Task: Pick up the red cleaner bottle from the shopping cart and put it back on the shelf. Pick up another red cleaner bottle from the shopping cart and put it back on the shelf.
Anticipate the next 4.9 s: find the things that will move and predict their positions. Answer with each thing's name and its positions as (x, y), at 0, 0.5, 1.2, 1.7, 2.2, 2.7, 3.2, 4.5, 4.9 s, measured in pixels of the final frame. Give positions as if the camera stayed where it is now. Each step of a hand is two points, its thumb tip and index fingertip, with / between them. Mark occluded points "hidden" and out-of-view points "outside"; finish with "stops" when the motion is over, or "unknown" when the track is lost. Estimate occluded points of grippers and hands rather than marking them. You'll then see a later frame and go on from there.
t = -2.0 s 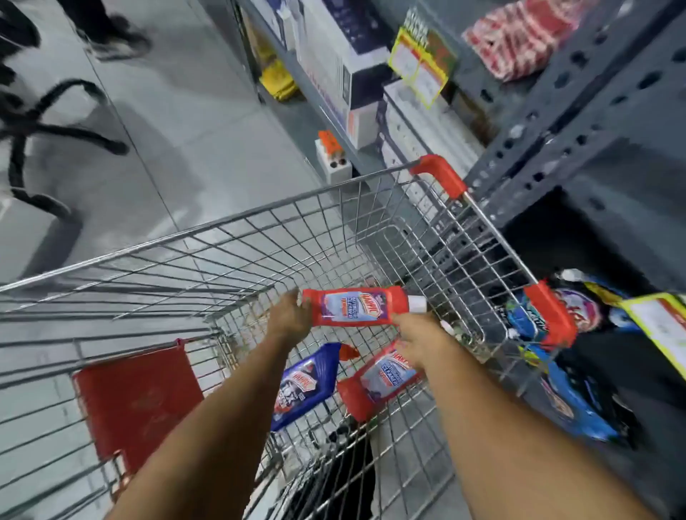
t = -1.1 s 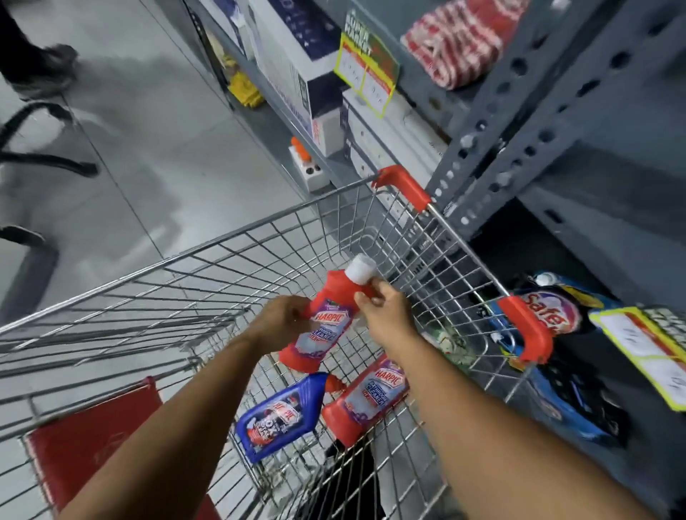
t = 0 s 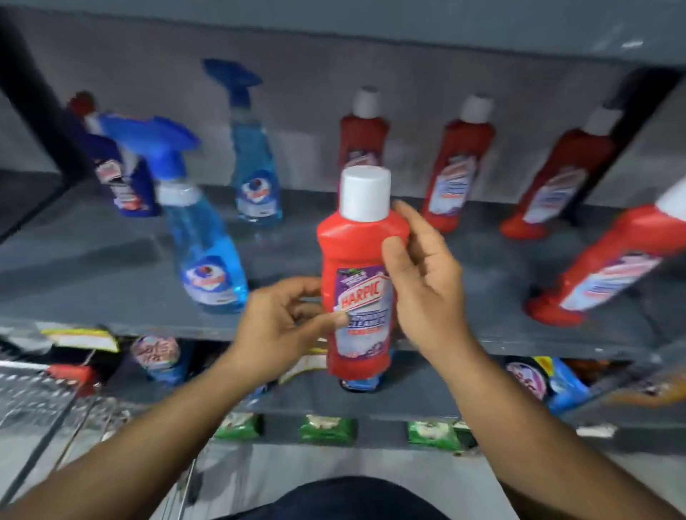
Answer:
red Harpic bottle with white cap: (362, 285) (544, 248) hidden hidden hidden hidden hidden (560, 248) hidden
red Harpic bottle with white cap: outside outside outside outside outside (65, 502) outside (416, 248) (401, 298)
left hand: (346, 321)/(340, 291) (504, 274)/(495, 250) (140, 363)/(144, 352) outside outside outside outside (380, 312)/(364, 275) (14, 444)/outside
right hand: (385, 240)/(396, 204) (577, 212)/(554, 206) (266, 337)/(256, 318) outside (70, 466)/(71, 477) outside/(36, 457) outside (448, 209)/(487, 160) (160, 339)/(141, 326)

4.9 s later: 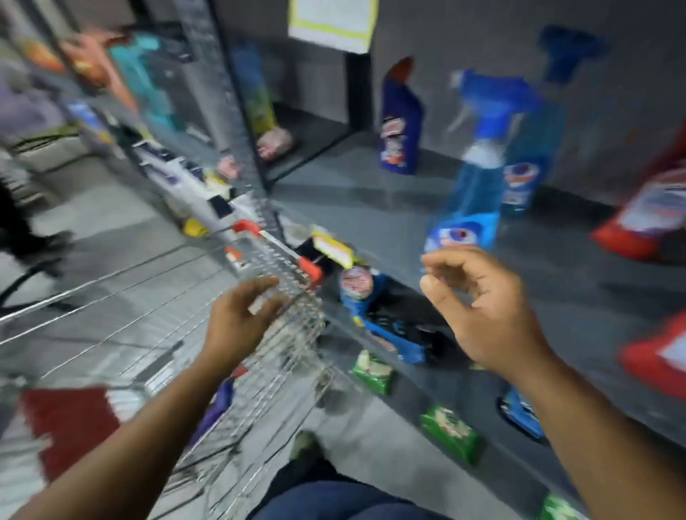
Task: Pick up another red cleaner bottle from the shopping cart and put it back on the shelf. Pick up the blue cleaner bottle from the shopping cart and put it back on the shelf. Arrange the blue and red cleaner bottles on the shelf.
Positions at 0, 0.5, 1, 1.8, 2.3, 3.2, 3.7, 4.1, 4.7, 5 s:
dark blue Harpic bottle with orange cap: (215, 405) (215, 405) (202, 410) (208, 413) (192, 321) (375, 189) (366, 191) (353, 184) (337, 188) (337, 188)
blue Colin spray bottle: (474, 193) (474, 193) (474, 193) (474, 193) (474, 193) (474, 193) (474, 193) (474, 193) (474, 193) (459, 204)
left hand: (287, 300)/(280, 286) (134, 367)/(125, 360) (160, 429)/(166, 437) (175, 429)/(176, 418) (176, 351)/(173, 337) (361, 227)/(357, 204) (336, 220)/(346, 202) (324, 214)/(335, 197) (404, 253)/(413, 221) (417, 253)/(434, 230)
right hand: (424, 276)/(421, 258) (193, 304)/(198, 295) (197, 393)/(202, 394) (198, 389)/(207, 390) (164, 299)/(181, 290) (352, 170)/(376, 146) (354, 197)/(372, 173) (340, 193)/(363, 173) (442, 272)/(477, 249) (438, 266)/(461, 246)

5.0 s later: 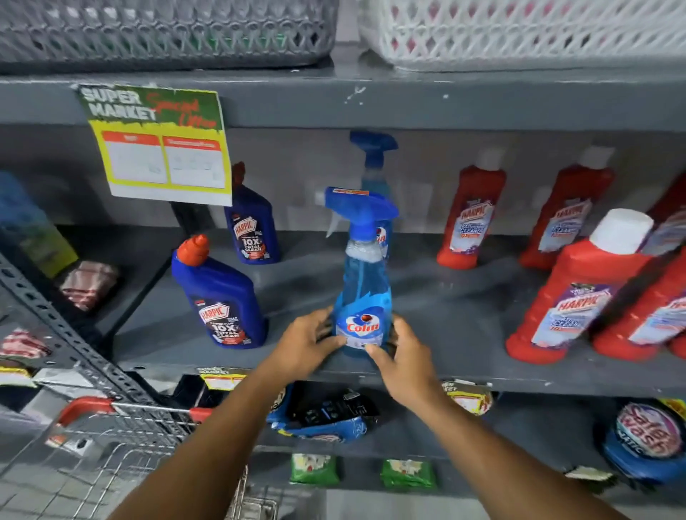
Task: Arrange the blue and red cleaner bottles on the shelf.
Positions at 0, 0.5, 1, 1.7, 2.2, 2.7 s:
red Harpic bottle with white cap: (654, 309) (654, 309) (654, 309) (654, 309) (641, 292) (608, 297)
red Harpic bottle with white cap: (575, 296) (575, 296) (562, 298) (515, 299) stops
left hand: (341, 342)/(345, 312) (355, 341)/(343, 308) (550, 351)/(525, 313) (477, 341)/(463, 326) (653, 345)/(622, 305) (607, 341)/(596, 312)
right hand: (367, 346)/(376, 319) (396, 344)/(412, 304) (555, 351)/(564, 307) (527, 357)/(546, 307) (650, 341)/(666, 300) (637, 346)/(665, 307)

